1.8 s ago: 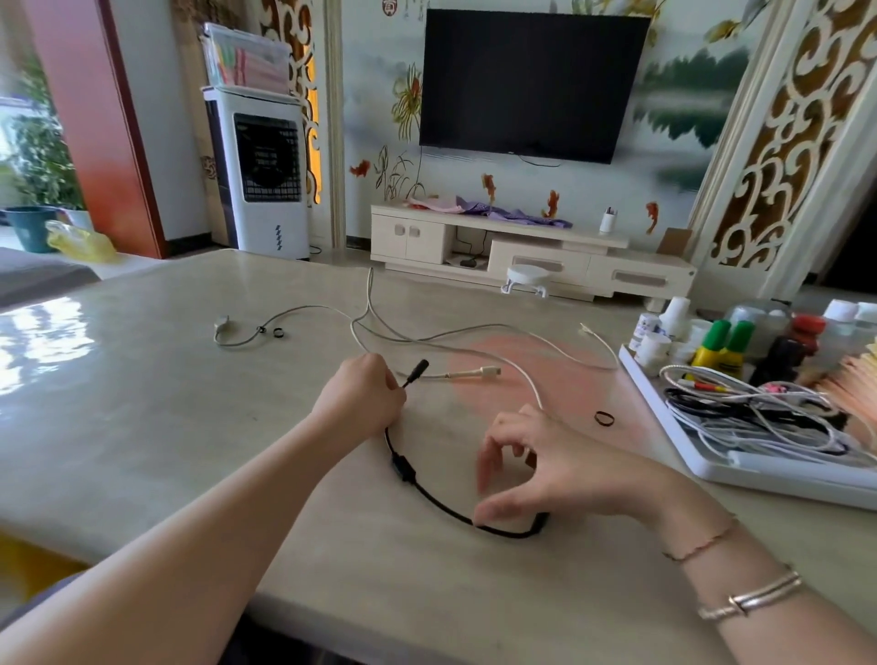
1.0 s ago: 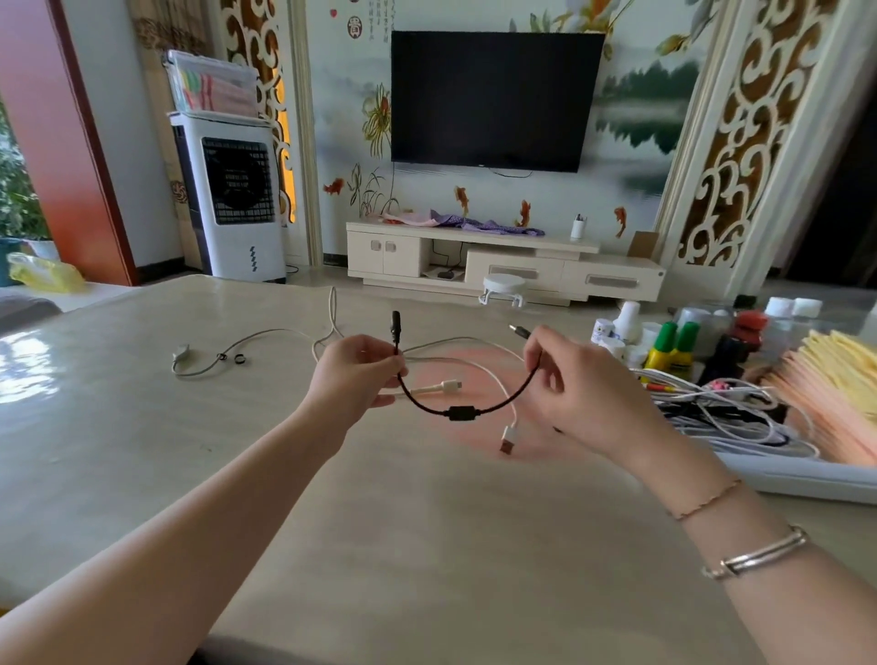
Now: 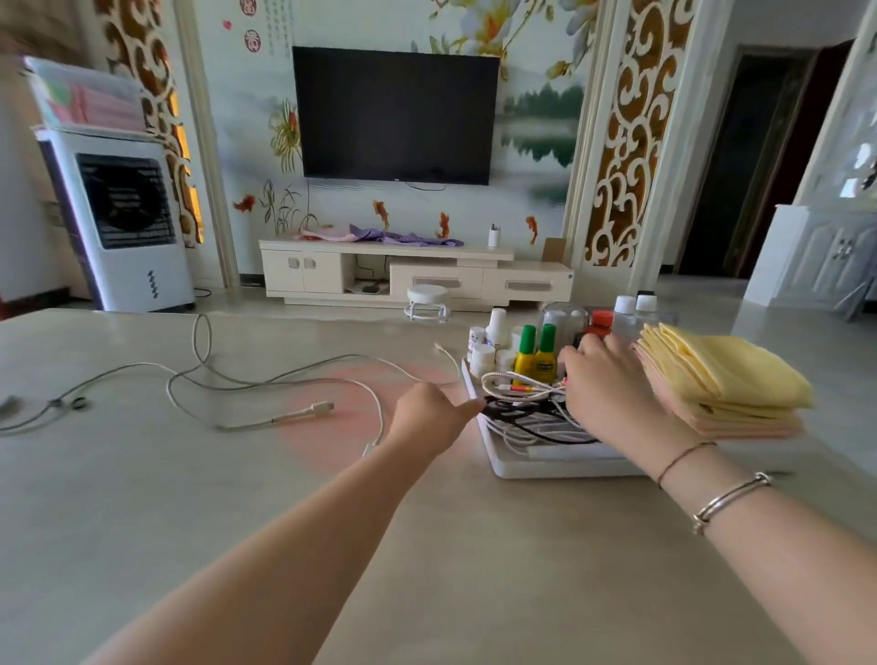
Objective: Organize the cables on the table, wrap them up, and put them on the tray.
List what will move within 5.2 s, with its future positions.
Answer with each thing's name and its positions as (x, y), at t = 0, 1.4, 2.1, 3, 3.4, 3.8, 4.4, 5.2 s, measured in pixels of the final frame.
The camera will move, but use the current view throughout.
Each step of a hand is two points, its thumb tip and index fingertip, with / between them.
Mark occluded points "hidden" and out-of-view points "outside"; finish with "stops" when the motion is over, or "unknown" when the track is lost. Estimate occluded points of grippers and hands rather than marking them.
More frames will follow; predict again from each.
short black cable: (541, 431) (334, 444) stops
white USB cable: (201, 363) (234, 370) (222, 403) (255, 423) (226, 420) (246, 433) stops
left hand: (482, 394)/(457, 427) (148, 381)/(149, 404) (202, 428)/(203, 428) (217, 414)/(224, 448) (158, 378)/(157, 393) (195, 363)/(186, 391) (172, 364)/(171, 398) (238, 386)/(206, 411)
right hand: (576, 372)/(563, 353) (302, 437)/(289, 438) (234, 458)/(191, 453) (300, 390)/(289, 388) (318, 388)/(324, 394) (224, 403)/(225, 402) (253, 403)/(267, 448) (217, 434)/(216, 446)

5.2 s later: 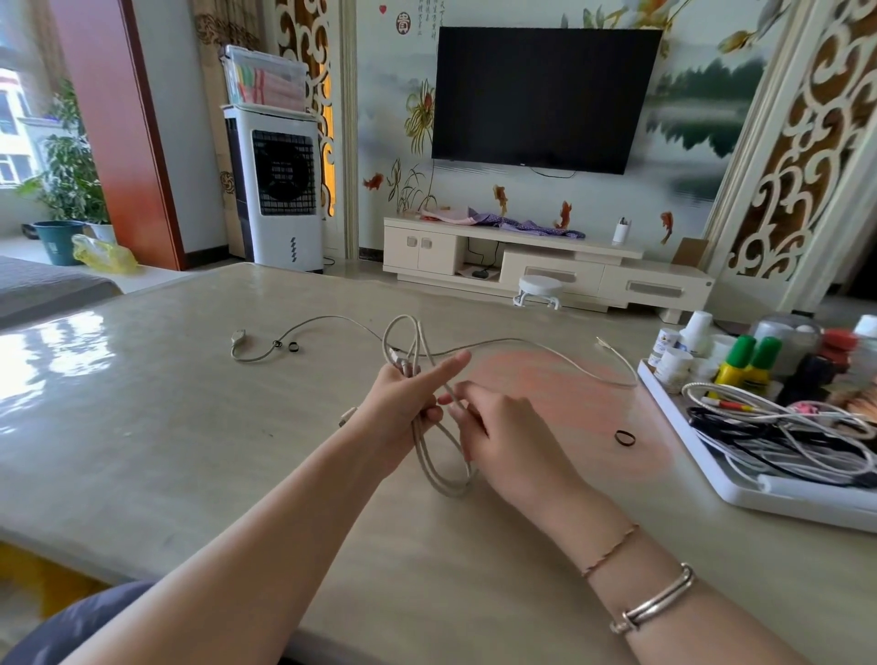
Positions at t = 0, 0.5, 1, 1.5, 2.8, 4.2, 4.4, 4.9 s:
white USB cable: (425, 402) (428, 400) (433, 388) (466, 414) (457, 404) (421, 399) (418, 395) (464, 437)
black elastic band: (625, 437) (625, 437) hidden hidden hidden (485, 372) (487, 365) (478, 426)
left hand: (468, 356)/(434, 374) (439, 348)/(427, 361) (469, 349)/(444, 361) (505, 399)/(492, 389) (480, 378)/(483, 400) (467, 406)/(464, 397) (460, 400)/(462, 399) (442, 461)/(444, 466)
right hand: (451, 399)/(446, 409) (493, 378)/(482, 385) (510, 354)/(508, 393) (499, 358)/(504, 362) (637, 426)/(619, 416) (493, 355)/(483, 341) (504, 330)/(497, 328) (476, 380)/(455, 389)

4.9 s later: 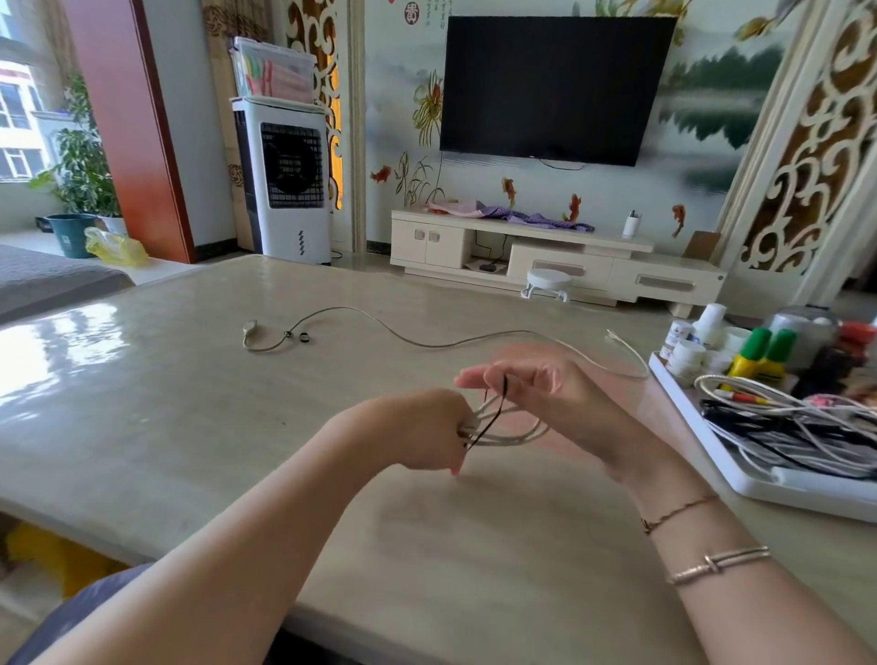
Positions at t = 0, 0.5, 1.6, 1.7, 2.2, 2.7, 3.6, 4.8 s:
white USB cable: (477, 426) (480, 425) (493, 414) (492, 409) (520, 387) (737, 411) (784, 427) (784, 427)
grey-white cable with attached black band: (432, 346) (432, 346) (432, 346) (432, 346) (432, 346) (432, 346) (432, 346) (412, 320)
black elastic band: (491, 415) (506, 417) (501, 408) (499, 402) (542, 377) (838, 393) hidden hidden
left hand: (453, 450)/(454, 456) (477, 430)/(483, 444) (508, 421)/(501, 405) (518, 411)/(500, 401) (549, 387)/(541, 391) (797, 377)/(786, 373) (634, 354)/(648, 324) (255, 359)/(256, 327)
right hand: (488, 369)/(466, 379) (501, 383)/(477, 393) (502, 416)/(510, 411) (504, 409)/(508, 406) (573, 376)/(571, 374) outside (738, 385)/(719, 340) (404, 320)/(388, 327)

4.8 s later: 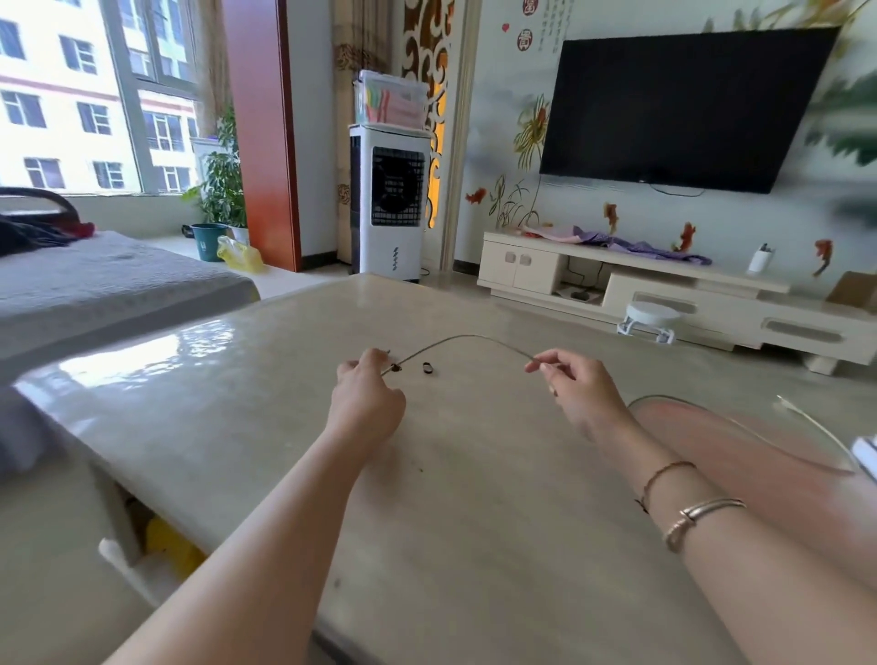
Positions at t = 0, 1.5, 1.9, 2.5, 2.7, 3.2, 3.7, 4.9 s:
grey-white cable with attached black band: (541, 361) (697, 421) (696, 398) (660, 433) (648, 454) (671, 469) (622, 466) (613, 437)
left hand: (389, 391)/(389, 356) (596, 468)/(540, 469) (618, 445)/(632, 452) (624, 419)/(616, 450) (624, 414)/(626, 439) (779, 429)/(743, 465) (687, 408)/(689, 452) (686, 420)/(705, 434)
right hand: (544, 364)/(527, 371) (750, 420)/(740, 457) (742, 437)/(748, 464) (714, 439)/(698, 455) (682, 475)/(693, 471) (701, 500)/(696, 490) (697, 499)/(718, 490) (785, 454)/(801, 414)

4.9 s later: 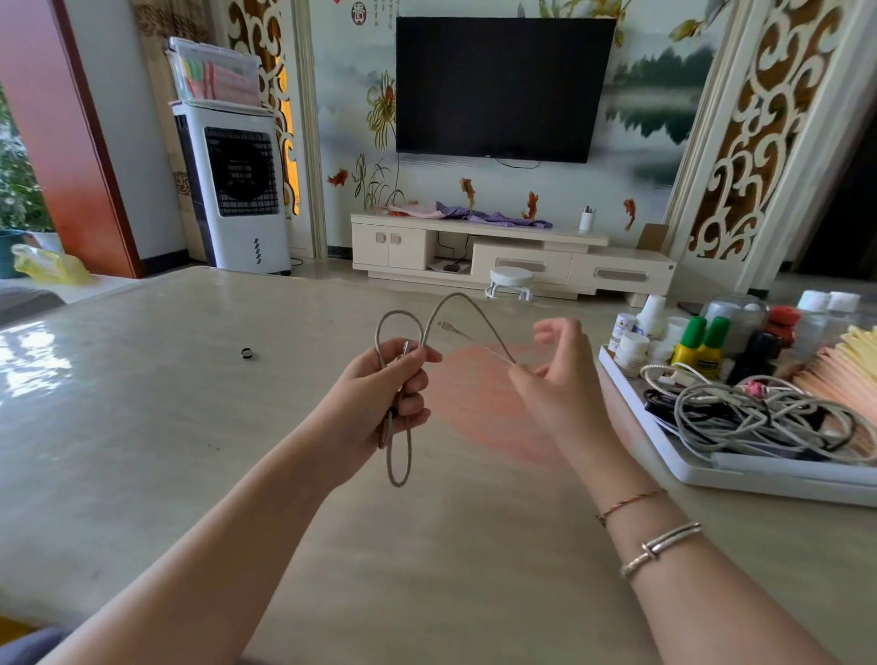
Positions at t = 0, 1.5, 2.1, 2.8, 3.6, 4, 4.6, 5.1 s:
grey-white cable with attached black band: (410, 380) (416, 373) (391, 371) (396, 382) (400, 380) (414, 381) (418, 376) (410, 377)
left hand: (427, 350)/(443, 359) (434, 362)/(446, 347) (404, 331)/(418, 331) (403, 347)/(416, 349) (414, 362)/(415, 350) (426, 372)/(424, 361) (434, 362)/(430, 357) (424, 363)/(422, 356)
right hand: (517, 364)/(528, 331) (421, 409)/(422, 425) (443, 423)/(475, 449) (430, 390)/(445, 399) (410, 390)/(415, 390) (432, 377)/(435, 378) (455, 353)/(460, 361) (442, 391)/(432, 373)

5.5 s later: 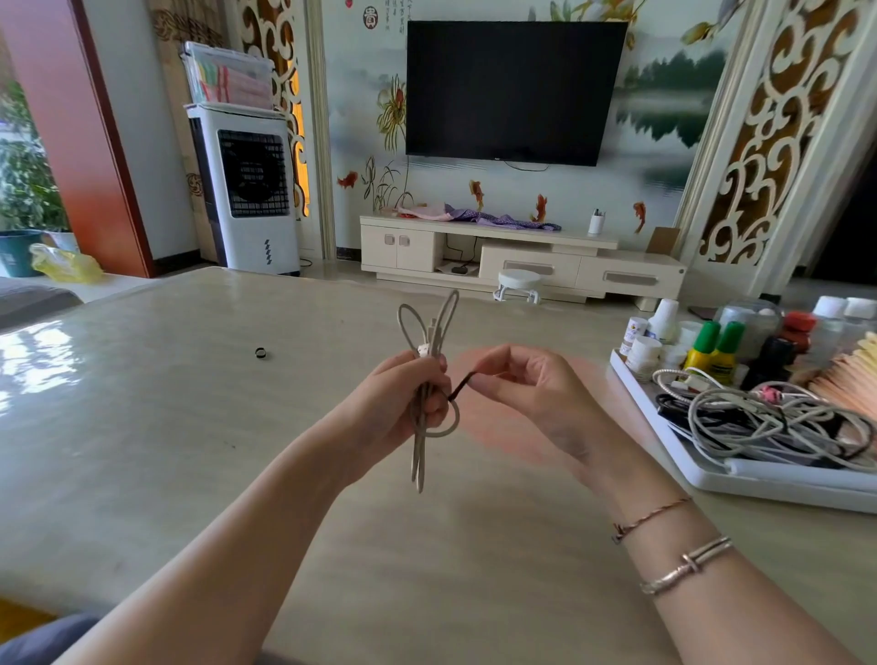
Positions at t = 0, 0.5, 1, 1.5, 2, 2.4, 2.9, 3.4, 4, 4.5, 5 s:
grey-white cable with attached black band: (428, 384) (449, 384) (428, 369) (451, 381) (478, 408) (465, 411) (470, 404) (461, 430) (482, 422) (506, 412) (714, 384)
left hand: (444, 381)/(445, 373) (465, 373)/(468, 364) (443, 346)/(436, 355) (474, 357)/(467, 368) (493, 414)/(487, 415) (468, 417)/(460, 423) (468, 404)/(459, 438) (464, 434)/(434, 436) (469, 423)/(469, 419) (494, 393)/(475, 409) (675, 379)/(683, 359)
right hand: (466, 379)/(469, 376) (479, 351)/(487, 353) (513, 356)/(523, 367) (515, 309)/(487, 307) (529, 313)/(487, 324) (462, 388)/(455, 374) (481, 368)/(464, 366) (457, 423)/(455, 422) (485, 420)/(501, 416) (523, 361)/(531, 377) (763, 347)/(753, 347)

